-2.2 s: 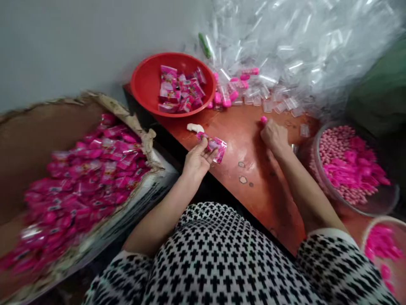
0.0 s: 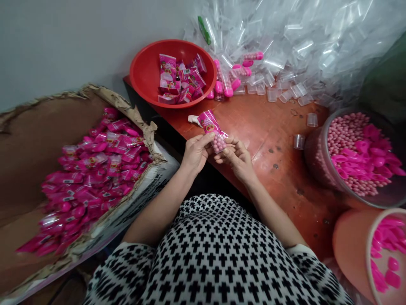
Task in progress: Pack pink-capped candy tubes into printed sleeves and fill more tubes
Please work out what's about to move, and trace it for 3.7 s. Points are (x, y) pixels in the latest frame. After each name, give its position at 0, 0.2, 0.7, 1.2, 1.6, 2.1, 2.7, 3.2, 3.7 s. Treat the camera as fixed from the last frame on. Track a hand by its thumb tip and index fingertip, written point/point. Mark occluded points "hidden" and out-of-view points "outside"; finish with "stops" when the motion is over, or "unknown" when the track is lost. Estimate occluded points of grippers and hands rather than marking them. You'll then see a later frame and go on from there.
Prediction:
pink printed sleeve: (209, 123) (216, 130) hidden hidden hidden hidden hidden hidden hidden
pink printed sleeve: hidden hidden (217, 142) (219, 142) (225, 133) (215, 138) (209, 136) (215, 130) (220, 128)
pink-capped candy tube: hidden hidden hidden hidden hidden hidden (236, 114) (229, 147) (227, 146)
left hand: (218, 133)/(215, 138) (227, 142)/(221, 147) (163, 127)/(168, 126) (217, 141)/(219, 138) (221, 139)/(219, 131) (217, 137)/(212, 141) (203, 130)/(201, 132) (215, 131)/(215, 135) (224, 128)/(224, 139)
right hand: (223, 148)/(224, 141) (224, 146)/(229, 143) (236, 133)/(239, 139) (228, 136)/(230, 142) (223, 131)/(229, 127) (230, 96)/(222, 92) (234, 121)/(238, 124) (225, 150)/(227, 156) (223, 149)/(226, 154)

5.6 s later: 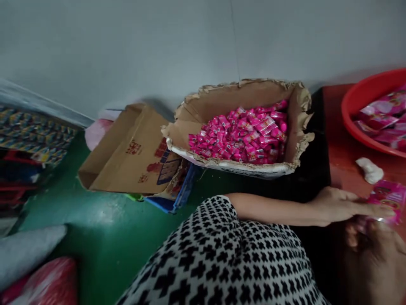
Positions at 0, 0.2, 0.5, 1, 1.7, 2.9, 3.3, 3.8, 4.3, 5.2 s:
pink printed sleeve: hidden (400, 195) outside outside outside outside outside outside outside outside
pink-capped candy tube: hidden (386, 219) (381, 215) (391, 228) (378, 227) (396, 223) (396, 230) outside outside outside

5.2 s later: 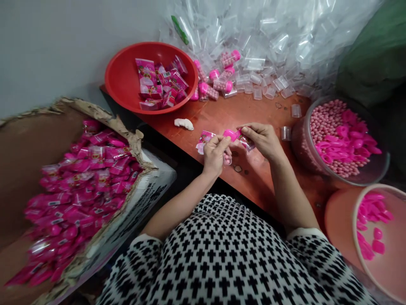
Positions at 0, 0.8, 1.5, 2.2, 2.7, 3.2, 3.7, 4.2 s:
pink printed sleeve: (245, 141) (242, 139) (242, 139) (242, 139) (242, 139) (246, 140) (241, 138) (236, 135)
pink-capped candy tube: (229, 147) (235, 145) (234, 150) (237, 158) (238, 157) (250, 162) stops
left hand: (234, 132)/(227, 144) (240, 132)/(235, 142) (225, 126)/(229, 135) (233, 136)/(235, 142) (233, 136)/(235, 141) (245, 143)/(243, 136) (241, 143)/(243, 142) (237, 140)/(235, 138)
right hand: (239, 128)/(237, 133) (245, 127)/(245, 125) (232, 150)/(234, 145) (235, 158)/(237, 158) (235, 156)/(234, 154) (253, 153)/(249, 151) (244, 137)/(244, 134) (240, 136)/(243, 138)

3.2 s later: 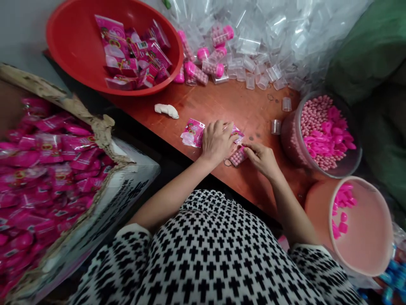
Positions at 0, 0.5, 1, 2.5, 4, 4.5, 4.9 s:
pink printed sleeve: (236, 133) (231, 131) (227, 128) (216, 134) (227, 127) (204, 126) hidden
pink-capped candy tube: (239, 156) (239, 156) (239, 156) (241, 153) (230, 147) (214, 140) hidden
left hand: (235, 136)/(234, 129) (231, 137)/(233, 135) (227, 133)/(225, 130) (217, 126)/(214, 132) (236, 139)/(229, 143) (212, 136)/(209, 139) (176, 134)/(171, 121)
right hand: (243, 147)/(239, 145) (234, 130)/(234, 127) (231, 128)/(233, 130) (235, 153)/(237, 155) (227, 149)/(228, 148) (217, 143)/(223, 139) (213, 133)/(213, 136)

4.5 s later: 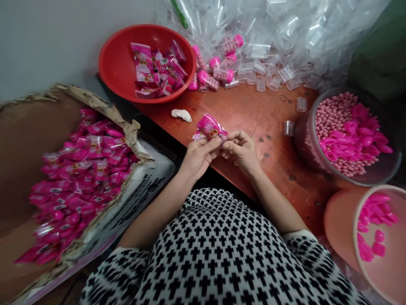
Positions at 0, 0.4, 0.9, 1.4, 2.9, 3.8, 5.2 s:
pink printed sleeve: (199, 135) (199, 135) (196, 131) (196, 119) (195, 128) (189, 128) (184, 124)
pink-capped candy tube: hidden hidden hidden hidden (240, 130) hidden (200, 142)
left hand: (218, 136)/(216, 139) (188, 134)/(184, 124) (196, 133)/(199, 130) (201, 124)/(202, 130) (198, 128)/(194, 133) (191, 125)/(193, 133) (203, 132)/(203, 138)
right hand: (223, 142)/(230, 139) (222, 134)/(222, 137) (209, 135)/(203, 133) (196, 122)/(202, 116) (239, 133)/(243, 123) unknown

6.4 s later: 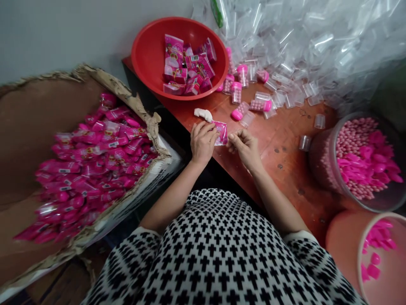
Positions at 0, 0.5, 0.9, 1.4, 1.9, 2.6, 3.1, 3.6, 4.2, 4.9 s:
pink printed sleeve: (219, 133) (219, 133) (219, 133) (221, 133) (217, 136) (211, 130) (217, 131) (221, 129) (222, 130) (212, 128)
pink-capped candy tube: (240, 112) (240, 112) (240, 112) (240, 112) (240, 114) (225, 145) (225, 148) (227, 147) (226, 150) (220, 146)
left hand: (219, 133)/(221, 132) (209, 112)/(208, 109) (218, 132)/(217, 125) (223, 136)/(220, 127) (222, 138)/(217, 142) (206, 124)/(205, 130) (225, 132)/(219, 139) (233, 139)/(227, 145) (233, 140)/(227, 145) (224, 135)/(220, 141)
right hand: (229, 133)/(232, 140) (226, 135)/(230, 142) (228, 137)/(231, 144) (223, 130)/(230, 126) (242, 112)/(235, 109) (224, 146)/(226, 151) (222, 151)/(223, 154) (224, 149)/(225, 153) (223, 149)/(223, 154) (224, 151)/(227, 145)

